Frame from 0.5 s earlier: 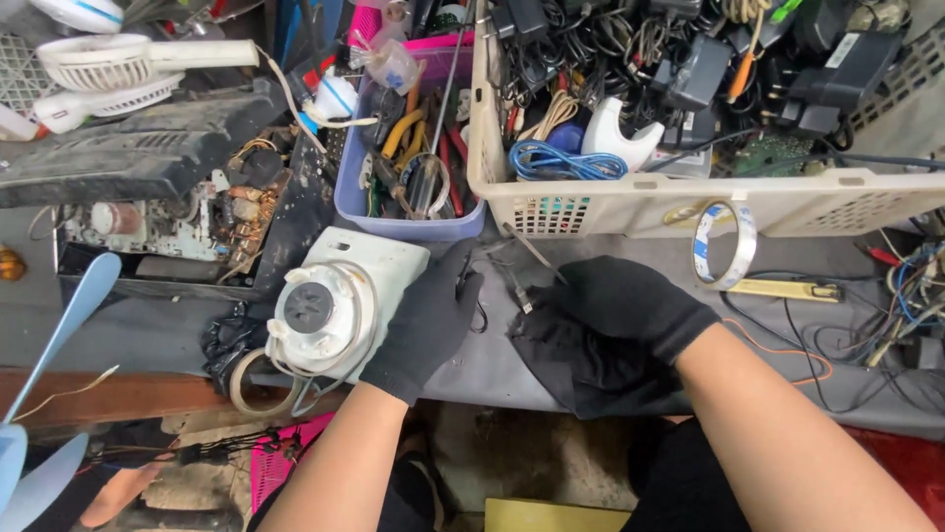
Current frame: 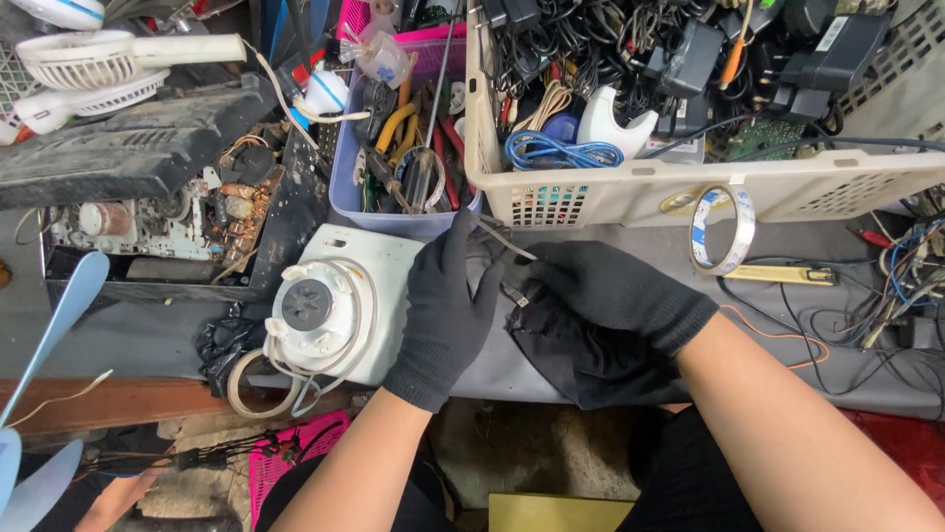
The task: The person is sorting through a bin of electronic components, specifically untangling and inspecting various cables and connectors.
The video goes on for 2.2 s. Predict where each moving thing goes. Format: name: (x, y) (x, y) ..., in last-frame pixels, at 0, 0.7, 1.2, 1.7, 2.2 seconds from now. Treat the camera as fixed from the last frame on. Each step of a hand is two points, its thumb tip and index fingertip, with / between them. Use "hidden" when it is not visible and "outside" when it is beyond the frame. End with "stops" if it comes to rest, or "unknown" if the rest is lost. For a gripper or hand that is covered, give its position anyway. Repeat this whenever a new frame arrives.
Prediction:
short grey USB cable: (502, 248) (493, 265) (491, 284) (498, 283) (525, 280)
black cloth: (591, 352) (591, 352) (598, 317) (583, 336) (566, 320)
left hand: (496, 269)/(472, 210) (499, 268)/(504, 245) (482, 271)/(491, 244) (502, 306)/(474, 263) (518, 306)/(524, 289)
right hand: (519, 265)/(520, 261) (497, 292)/(491, 286) (526, 354)/(535, 332) (559, 299)/(558, 290) (554, 286)/(546, 278)

